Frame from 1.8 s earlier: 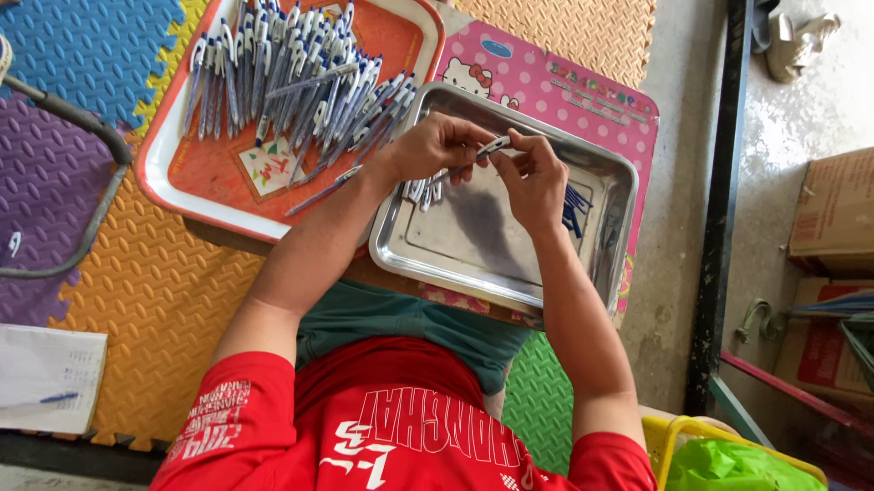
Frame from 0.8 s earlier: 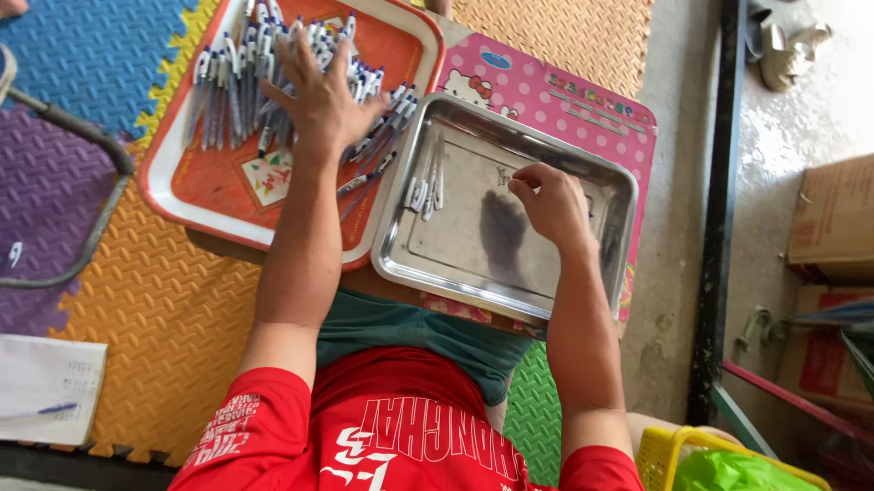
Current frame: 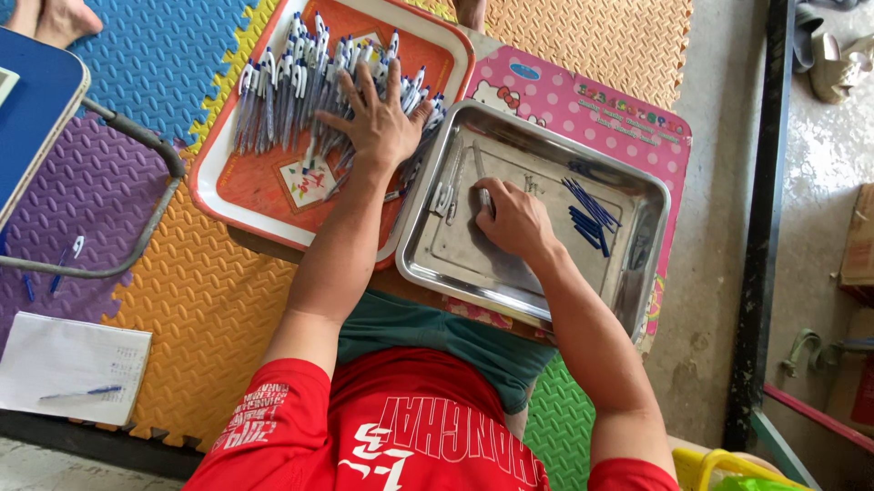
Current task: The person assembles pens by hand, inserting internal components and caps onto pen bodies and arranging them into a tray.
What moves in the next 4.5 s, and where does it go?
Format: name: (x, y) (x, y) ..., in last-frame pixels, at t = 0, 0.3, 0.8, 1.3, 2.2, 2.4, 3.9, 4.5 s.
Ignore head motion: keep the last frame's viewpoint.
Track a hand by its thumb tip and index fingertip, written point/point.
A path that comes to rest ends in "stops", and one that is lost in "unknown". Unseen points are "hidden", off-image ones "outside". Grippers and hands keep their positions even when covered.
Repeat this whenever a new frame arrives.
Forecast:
clear pen with white clip: (482, 184) (482, 185) (483, 183) (491, 180) (561, 134) (543, 153) (532, 164) (534, 164)
left hand: (432, 100)/(392, 56) (440, 117)/(415, 79) (384, 149)/(350, 93) (344, 104)/(294, 65) (532, 481)/(538, 486) (515, 457)/(528, 468) (531, 166)/(538, 160) (537, 164)/(544, 162)
right hand: (486, 209)/(478, 186) (485, 210)/(475, 187) (487, 205)/(477, 190) (486, 205)/(480, 192) (561, 174)/(569, 149) (556, 183)/(561, 158) (574, 176)/(573, 165) (569, 180)/(568, 171)

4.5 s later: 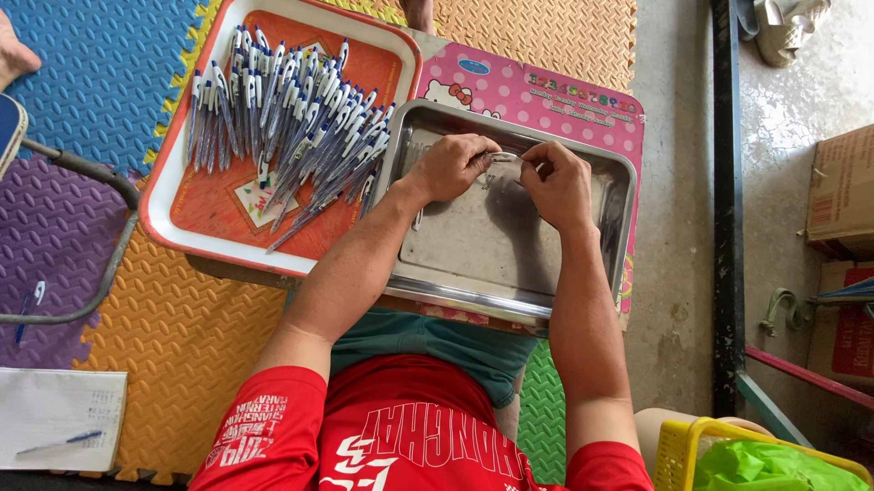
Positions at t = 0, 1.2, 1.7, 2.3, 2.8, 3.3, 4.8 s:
clear pen with white clip: (492, 157) (492, 154) (489, 148) (496, 171) (497, 176) (490, 140) (477, 181)
blue ink refill: hidden (531, 181) (533, 150) hidden hidden hidden hidden
left hand: (494, 156)/(501, 153) (496, 154)/(505, 150) (491, 151)/(501, 142) (496, 174)/(505, 168) (498, 179)/(505, 175) (497, 143)/(512, 132) (497, 177)/(510, 150)
right hand: (527, 168)/(525, 160) (543, 188)/(542, 185) (556, 161)/(547, 147) (524, 188)/(521, 168) (518, 186)/(520, 178) (558, 132)/(556, 139) (535, 175)/(530, 157)

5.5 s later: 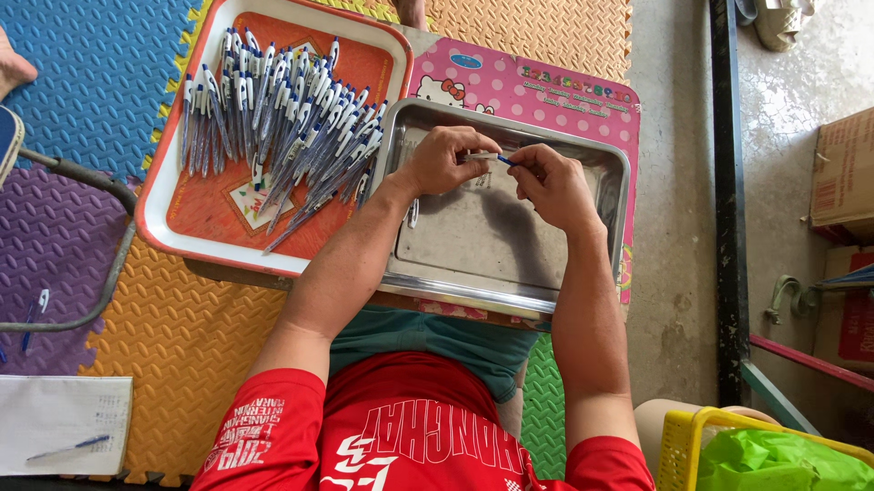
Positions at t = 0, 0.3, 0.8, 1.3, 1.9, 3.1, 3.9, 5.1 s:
clear pen with white clip: (472, 158) (476, 165) (482, 156) (482, 156) stops
blue pen plunger cap: (505, 160) (509, 165) (511, 150) (510, 150) (513, 150) (522, 146) (524, 143) hidden
left hand: (493, 162)/(502, 151) (485, 175)/(503, 161) (490, 167)/(504, 144) (494, 163)/(504, 121) (497, 158)/(518, 118) (475, 166)/(507, 121) (477, 173)/(512, 139) (490, 162)/(513, 137)
right hand: (520, 171)/(514, 160) (521, 166)/(514, 162) (522, 144)/(530, 145) (519, 142)/(522, 142) (523, 144)/(527, 147) (539, 135)/(534, 139) (542, 137)/(540, 135) (519, 140)/(514, 137)

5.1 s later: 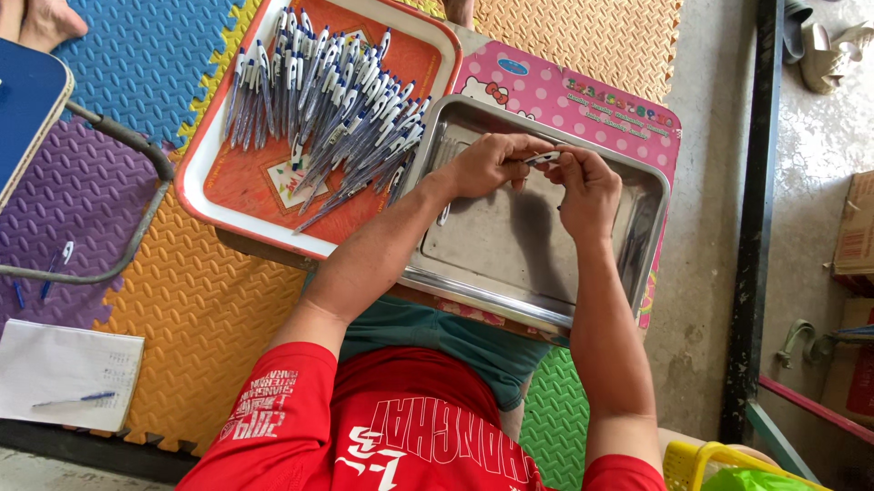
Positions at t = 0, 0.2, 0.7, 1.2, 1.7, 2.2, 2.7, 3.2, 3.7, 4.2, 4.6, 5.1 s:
clear pen with white clip: (527, 161) (525, 158) (529, 161) (527, 161) (525, 157) (373, 89) hidden hidden hidden hidden hidden hidden
clear pen with white clip: hidden hidden hidden hidden hidden (445, 192) (469, 191) (495, 190) (516, 189) (528, 183) (511, 173) (499, 181)
left hand: (528, 170)/(555, 147) (526, 164)/(552, 135) (527, 173)/(546, 156) (529, 172)/(547, 154) (534, 150)/(546, 141) (379, 96)/(383, 80) (440, 208)/(446, 211) (502, 191)/(499, 183) (521, 194)/(517, 181) (539, 188)/(549, 173) (527, 175)/(543, 141) (520, 180)/(537, 143)
right hand: (561, 150)/(555, 147) (557, 147)/(552, 142) (580, 147)/(575, 143) (563, 156)/(566, 154) (578, 141)/(571, 142) (544, 192)/(547, 191) (520, 191)/(523, 190) (545, 187)/(551, 178) (543, 205)/(542, 196) (614, 173)/(608, 179) (599, 217)/(600, 214) (614, 188)/(600, 176)

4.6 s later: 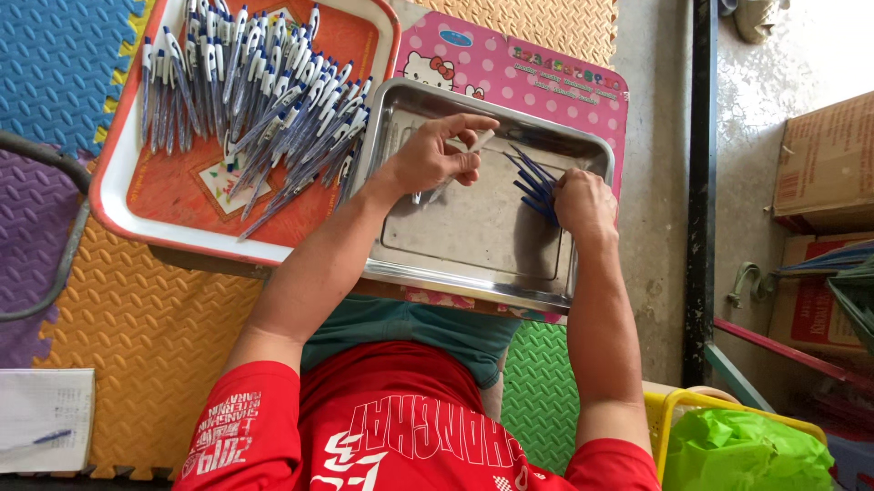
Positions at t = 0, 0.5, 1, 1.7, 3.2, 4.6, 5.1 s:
clear pen with white clip: (464, 155) (454, 165) (471, 126) (467, 169) (461, 164) (468, 169) (461, 159)
blue ink refill: (544, 172) (540, 165) (539, 96) (533, 142) hidden hidden hidden
blue pen plunger cap: hidden hidden hidden (534, 171) (530, 175) (505, 158) hidden
left hand: (480, 157)/(494, 120) (474, 162)/(488, 122) (493, 124)/(503, 89) (474, 172)/(496, 149) (471, 169)/(489, 144) (452, 184)/(484, 158) (457, 171)/(485, 141)
right hand: (557, 190)/(558, 187) (568, 161)/(554, 151) (569, 95)/(563, 89) (562, 127)/(577, 117) (536, 183)/(536, 180) (515, 153)/(525, 149) (487, 162)/(488, 149)

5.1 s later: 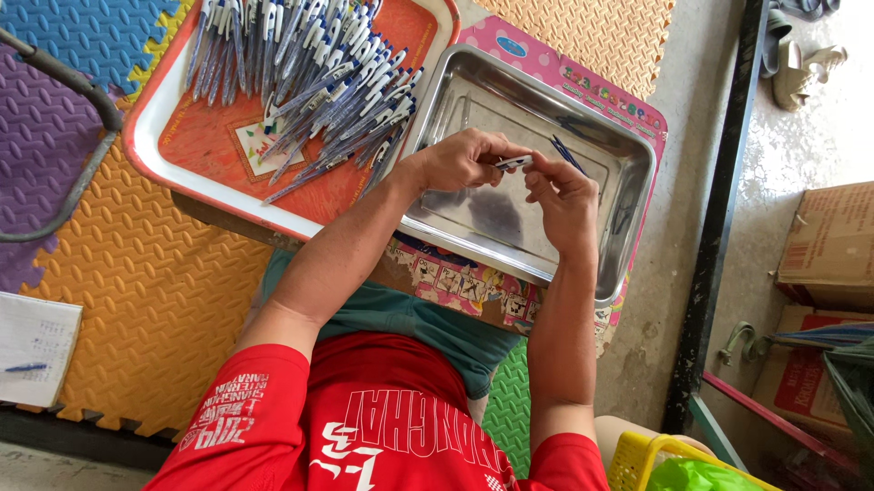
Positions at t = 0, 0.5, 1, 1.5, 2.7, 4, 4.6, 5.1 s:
clear pen with white clip: (501, 165) (506, 171) (507, 172) (507, 170) (334, 76) hidden hidden hidden
clear pen with white clip: hidden hidden hidden hidden (467, 136) (507, 146) (512, 158) (498, 138)
left hand: (495, 176)/(529, 151) (498, 184)/(536, 159) (497, 187)/(532, 160) (496, 181)/(531, 157) (371, 75)/(378, 59) (513, 148)/(520, 140) (516, 159)/(524, 155) (504, 140)/(528, 130)
right hand: (527, 173)/(530, 160) (540, 166)/(540, 163) (550, 165)/(546, 165) (542, 169)/(545, 165) (550, 188)/(547, 185) (569, 155)/(562, 144) (535, 165)/(531, 157) (599, 188)/(602, 182)

